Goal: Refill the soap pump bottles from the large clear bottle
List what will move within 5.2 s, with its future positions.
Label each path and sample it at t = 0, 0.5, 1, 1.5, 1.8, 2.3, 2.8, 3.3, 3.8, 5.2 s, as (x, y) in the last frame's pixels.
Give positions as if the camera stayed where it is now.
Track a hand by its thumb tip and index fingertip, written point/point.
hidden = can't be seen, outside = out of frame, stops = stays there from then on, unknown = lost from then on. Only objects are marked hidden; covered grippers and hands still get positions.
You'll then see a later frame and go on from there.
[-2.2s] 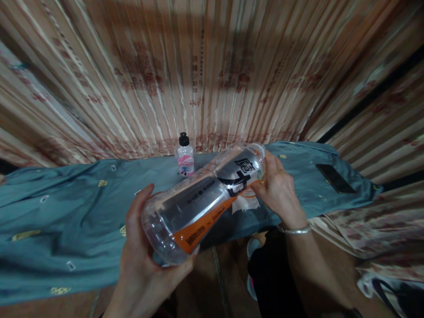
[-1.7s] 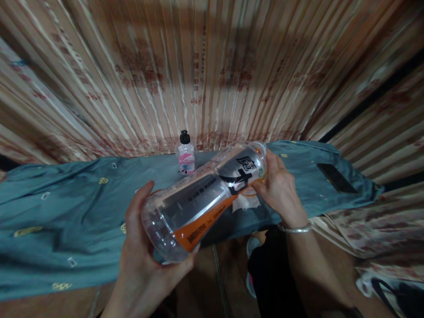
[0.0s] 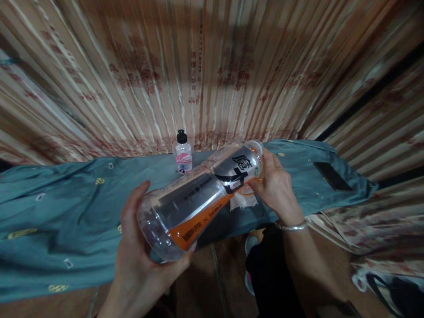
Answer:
orange soap bottle: (246, 187) (246, 188) (252, 179) (252, 179) (252, 179) (252, 179) (252, 179) (252, 178) (252, 179) (253, 170)
left hand: (191, 236)/(146, 179) (191, 236)/(146, 179) (188, 235)/(146, 181) (190, 234)/(145, 180) (189, 235)/(142, 180) (190, 235)/(141, 180) (190, 234)/(142, 180) (190, 234)/(141, 181) (189, 234)/(134, 179) unknown

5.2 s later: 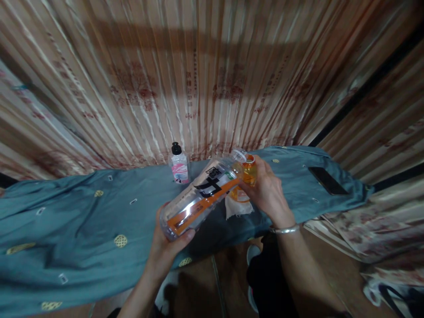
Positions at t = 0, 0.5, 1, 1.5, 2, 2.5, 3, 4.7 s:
large clear bottle with orange label: hidden (207, 196) (209, 195) (216, 198) (216, 195) (196, 193) (157, 191) hidden
right hand: (239, 177)/(247, 157) (241, 176)/(250, 155) (239, 175)/(250, 155) (237, 177)/(246, 155) (232, 176)/(241, 158) (228, 180)/(244, 155) (233, 180)/(246, 159) (240, 188)/(244, 167)

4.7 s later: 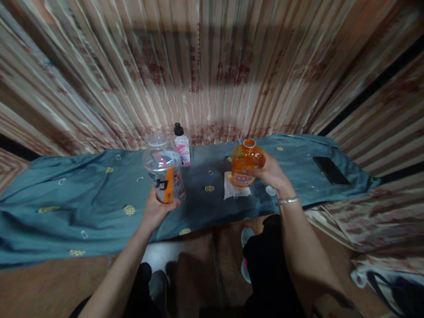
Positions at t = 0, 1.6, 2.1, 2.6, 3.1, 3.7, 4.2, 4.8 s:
large clear bottle with orange label: hidden (168, 172) (181, 180) (184, 183) (183, 178) stops
orange soap bottle: (246, 164) (242, 163) stops
right hand: (239, 171)/(245, 152) (235, 165)/(245, 156) (230, 169)/(243, 151) stops

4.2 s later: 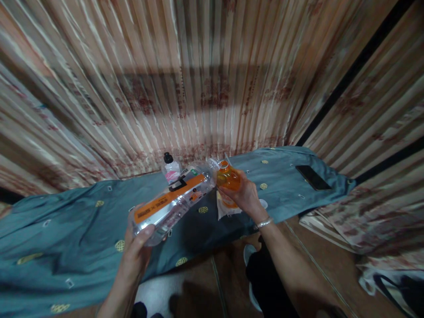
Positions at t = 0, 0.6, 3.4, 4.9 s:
left hand: (153, 222)/(147, 205) (152, 224)/(140, 203) (148, 226)/(132, 203) (152, 230)/(130, 203)

